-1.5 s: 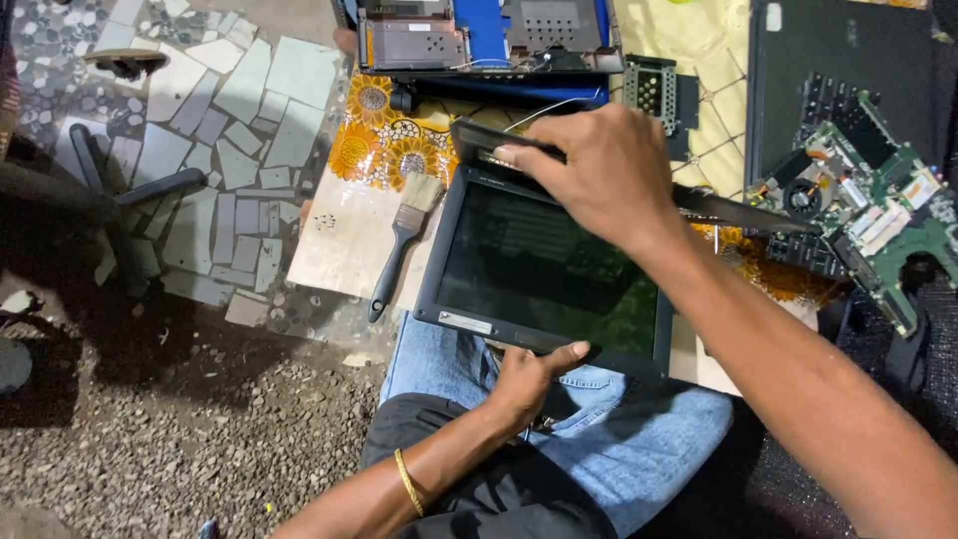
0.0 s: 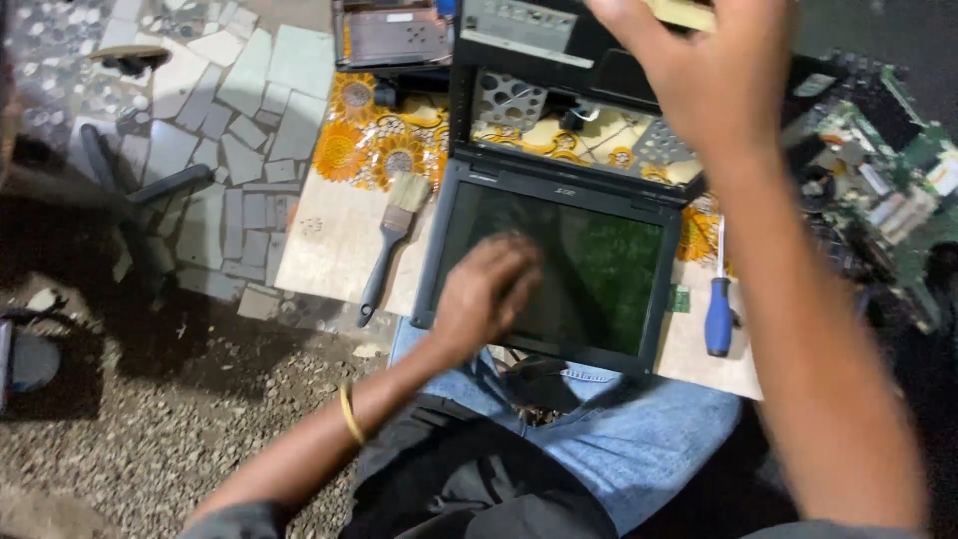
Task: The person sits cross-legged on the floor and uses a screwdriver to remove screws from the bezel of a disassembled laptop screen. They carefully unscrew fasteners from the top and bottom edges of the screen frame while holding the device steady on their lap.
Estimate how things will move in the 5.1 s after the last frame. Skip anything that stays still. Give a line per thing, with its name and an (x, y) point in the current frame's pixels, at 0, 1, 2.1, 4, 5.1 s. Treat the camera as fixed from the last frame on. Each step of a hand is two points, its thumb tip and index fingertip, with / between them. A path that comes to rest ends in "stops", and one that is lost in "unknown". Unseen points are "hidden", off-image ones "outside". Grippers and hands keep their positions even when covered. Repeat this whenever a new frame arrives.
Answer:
black Acer laptop shell with screen: hidden (564, 185) (557, 192) (566, 206) (567, 204)
left hand: (531, 279)/(540, 269) (599, 221)/(615, 206) (505, 215)/(508, 179) (541, 353)/(527, 357) (546, 352)/(535, 355)

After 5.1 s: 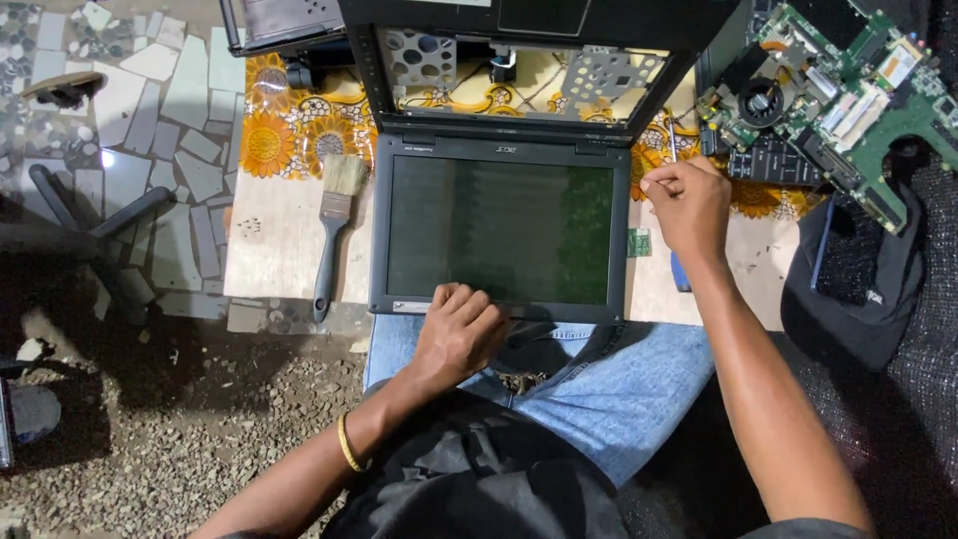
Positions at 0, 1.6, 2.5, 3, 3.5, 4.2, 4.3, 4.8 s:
black Acer laptop shell with screen: (506, 162) (436, 162) hidden hidden (470, 150) stops
blue-handled screwdriver: (680, 264) (680, 264) (680, 264) (680, 264) (680, 264) (651, 247) (647, 234) (390, 231)
left hand: (509, 318)/(500, 323) outside unknown
right hand: (652, 183)/(652, 175) (556, 341)/(547, 342) (578, 363)/(575, 355) (585, 353)/(594, 341) (531, 355)/(527, 347) (602, 377)/(597, 368) (617, 363)/(609, 356) (619, 266)/(601, 273)

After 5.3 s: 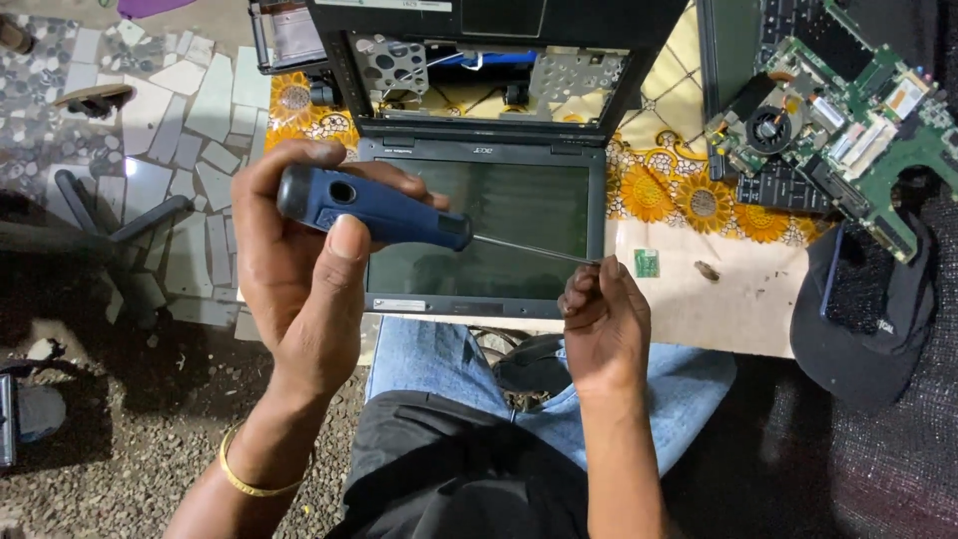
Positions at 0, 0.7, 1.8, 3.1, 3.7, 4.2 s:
blue-handled screwdriver: (419, 223) (458, 267) (456, 267) (526, 304) (526, 301) (597, 273)
left hand: (346, 223)/(333, 158) (432, 299)/(415, 233) (433, 292)/(420, 229) (532, 330)/(543, 272) (549, 326)/(556, 266) (621, 297)/(632, 243)
right hand: (608, 268)/(598, 275) (594, 273)/(587, 277) (599, 277)/(572, 280) (603, 277)/(594, 278) (639, 285)/(630, 286) (655, 290)/(649, 294)

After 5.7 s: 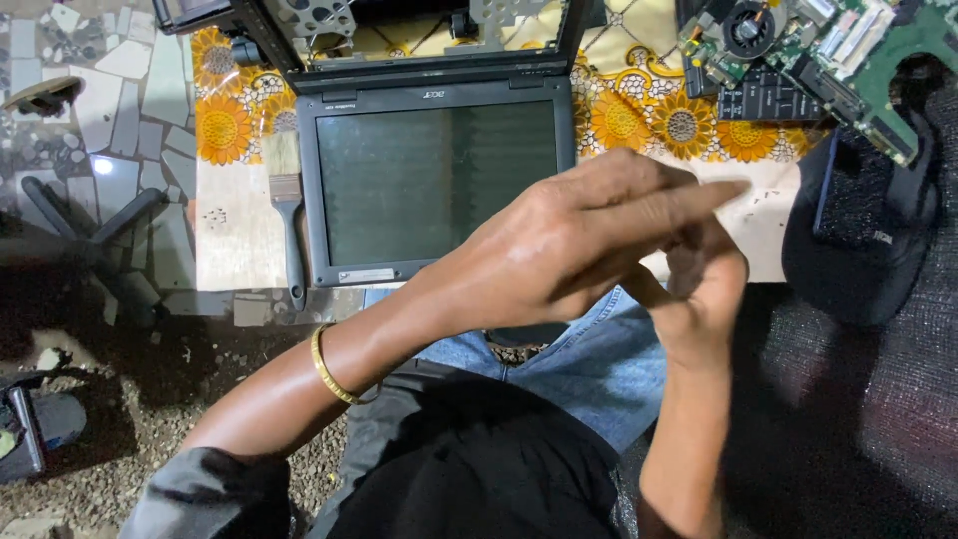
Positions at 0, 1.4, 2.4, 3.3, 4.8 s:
left hand: (662, 244)/(727, 202) (679, 270)/(739, 212) (696, 275)/(761, 211) (731, 261)/(772, 173) (659, 250)/(677, 183)
right hand: (630, 257)/(649, 228) (645, 270)/(664, 259) (656, 278)/(680, 291) (644, 276)/(665, 307) (632, 233)/(647, 178)

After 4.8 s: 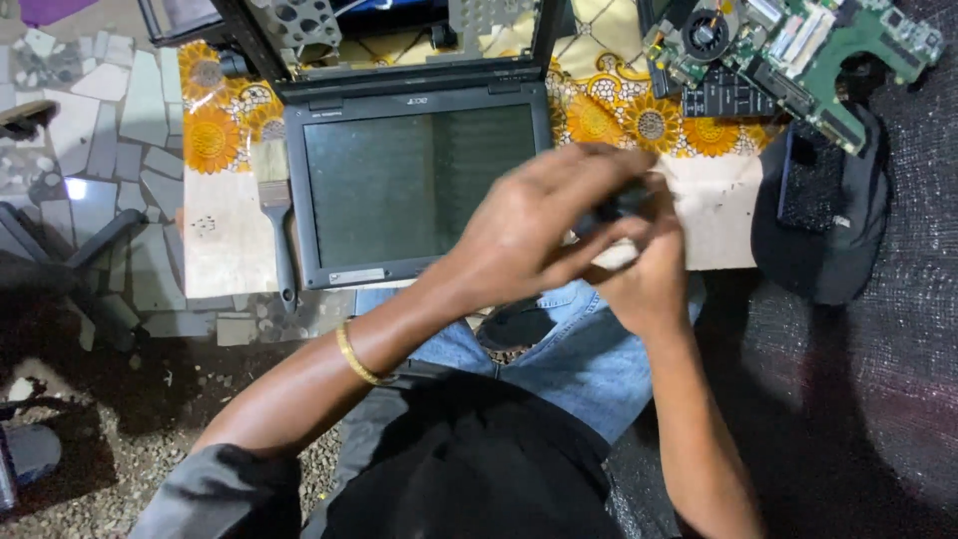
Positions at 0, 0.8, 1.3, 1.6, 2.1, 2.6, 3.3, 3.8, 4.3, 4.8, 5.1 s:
blue-handled screwdriver: (621, 205) (286, 314) (299, 313) (284, 323) (277, 333) (308, 359) (313, 350) (320, 312) (325, 308) (329, 300) (306, 288)
left hand: (629, 229)/(641, 167) (226, 245)/(250, 230) (240, 242)/(263, 228) (224, 251)/(247, 237) (211, 265)/(233, 246) (286, 330)/(285, 305) (295, 369)/(267, 337) (288, 339)/(236, 311) (306, 340)/(250, 313) (323, 335)/(255, 299) (286, 318)/(228, 289)
right hand: (606, 222)/(617, 170) (577, 82)/(574, 71) (579, 84)/(573, 76) (584, 83)/(582, 85) (595, 96)/(616, 84) (607, 108)/(612, 103) (534, 218)/(535, 224) (511, 224)/(511, 260) (515, 224)/(513, 255) (511, 213)/(505, 249) (520, 207)/(499, 248)

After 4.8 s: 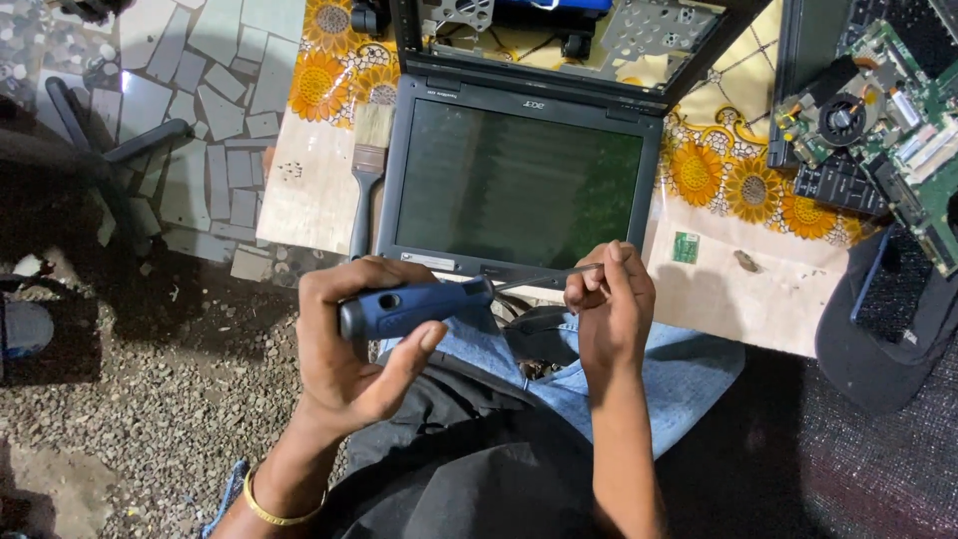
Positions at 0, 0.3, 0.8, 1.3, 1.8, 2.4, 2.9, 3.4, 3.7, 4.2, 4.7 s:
blue-handled screwdriver: (449, 298) (431, 280) (440, 240) (642, 69) (666, 48) (685, 48) (783, 38) hidden hidden hidden hidden
left hand: (434, 330)/(381, 278) (405, 305)/(356, 261) (419, 260)/(370, 218) (623, 98)/(640, 47) (653, 80)/(670, 24) (700, 67)/(703, 24) (818, 39)/outside (812, 28)/outside (807, 24)/outside (860, 8)/outside (854, 19)/outside
right hand: (613, 246)/(597, 279) (623, 242)/(587, 276) (632, 241)/(609, 274) (625, 225)/(622, 257) (614, 232)/(608, 255) (616, 231)/(607, 250) (720, 141)/(751, 106) (726, 82)/(757, 72) (744, 61)/(774, 39) (801, 26)/(800, 8) (803, 32)/(805, 29)

